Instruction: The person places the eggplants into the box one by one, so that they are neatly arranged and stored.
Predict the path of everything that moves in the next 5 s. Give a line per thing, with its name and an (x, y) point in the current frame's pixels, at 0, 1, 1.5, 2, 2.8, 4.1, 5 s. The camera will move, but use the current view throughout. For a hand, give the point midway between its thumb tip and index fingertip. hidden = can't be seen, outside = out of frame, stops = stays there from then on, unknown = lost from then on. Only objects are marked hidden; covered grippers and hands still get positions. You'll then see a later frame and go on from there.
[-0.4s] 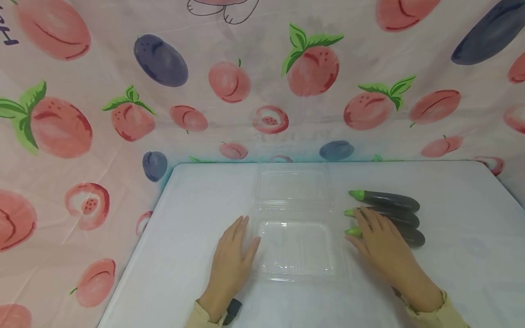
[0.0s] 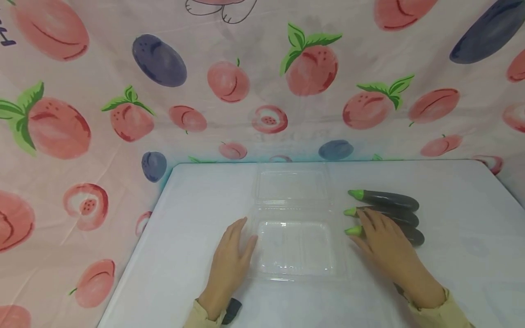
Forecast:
dark purple eggplant with green stem: (386, 233) (386, 234) (386, 233) (386, 233) (386, 234) (386, 219) (373, 213)
right hand: (356, 223) (369, 231) (368, 230) (368, 230) (368, 230) (368, 219) (357, 213)

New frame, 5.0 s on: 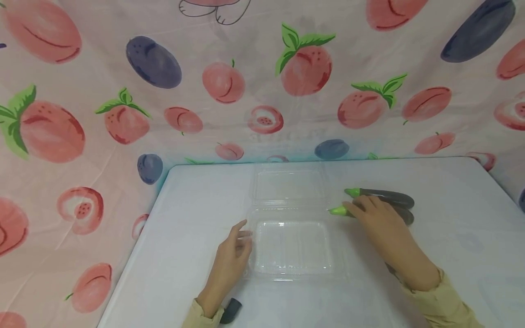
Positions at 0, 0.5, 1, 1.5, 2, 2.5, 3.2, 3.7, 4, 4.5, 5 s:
dark purple eggplant with green stem: (368, 210) (360, 209) (351, 210) (342, 210) (331, 211) (322, 212) (310, 212) (303, 215) (299, 216) (295, 219) (293, 222)
right hand: (353, 211) (346, 210) (337, 211) (328, 211) (317, 211) (309, 213) (297, 217) (290, 220) (286, 220) (283, 221) (281, 224)

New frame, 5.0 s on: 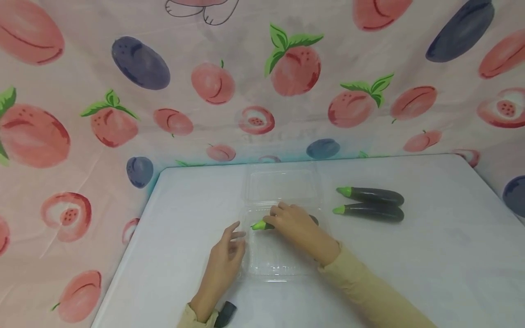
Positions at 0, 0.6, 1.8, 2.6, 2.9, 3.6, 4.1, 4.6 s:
right hand: (274, 224) (273, 226) (271, 227) (276, 224) (279, 221) (291, 215) (302, 213) (311, 211)

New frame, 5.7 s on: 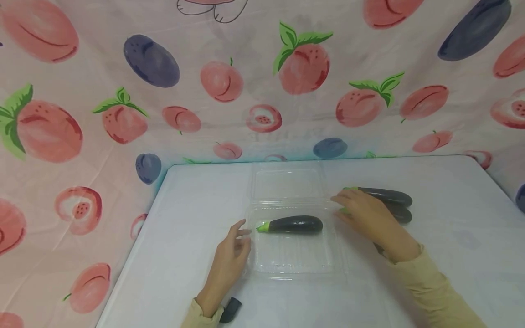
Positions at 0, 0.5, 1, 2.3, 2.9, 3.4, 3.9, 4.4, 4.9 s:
dark purple eggplant with green stem: (377, 211) (377, 211) (377, 211) (376, 212) (373, 213) (372, 211) (370, 210) (364, 212) (355, 214)
right hand: (336, 206) (343, 207) (348, 208) (351, 210) (349, 208) (347, 206) (345, 205) (339, 208) (331, 209)

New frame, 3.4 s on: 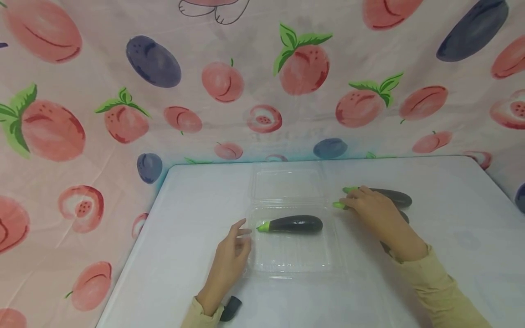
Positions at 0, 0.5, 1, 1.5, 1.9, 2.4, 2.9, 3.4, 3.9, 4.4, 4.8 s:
dark purple eggplant with green stem: (372, 210) (369, 209) (363, 211) (355, 213) (347, 214) (338, 217) (330, 219) (322, 220) (314, 222) (308, 225) (303, 227)
right hand: (347, 206) (345, 205) (338, 208) (331, 209) (323, 212) (316, 216) (308, 218) (301, 219) (292, 224) (286, 228) (281, 230)

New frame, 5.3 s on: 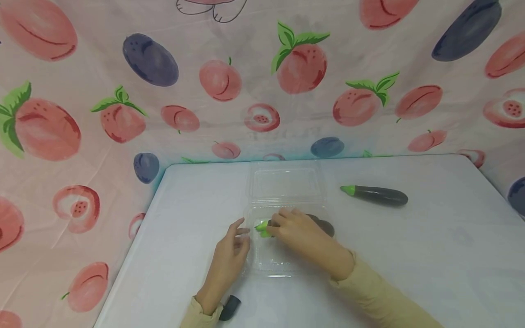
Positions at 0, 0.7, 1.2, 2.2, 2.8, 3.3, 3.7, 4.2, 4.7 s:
dark purple eggplant with green stem: (298, 230) (296, 234) (295, 237) stops
right hand: (276, 232) (274, 237) (273, 239) (272, 242) (275, 239) (282, 229) (291, 224) (302, 217) (314, 211)

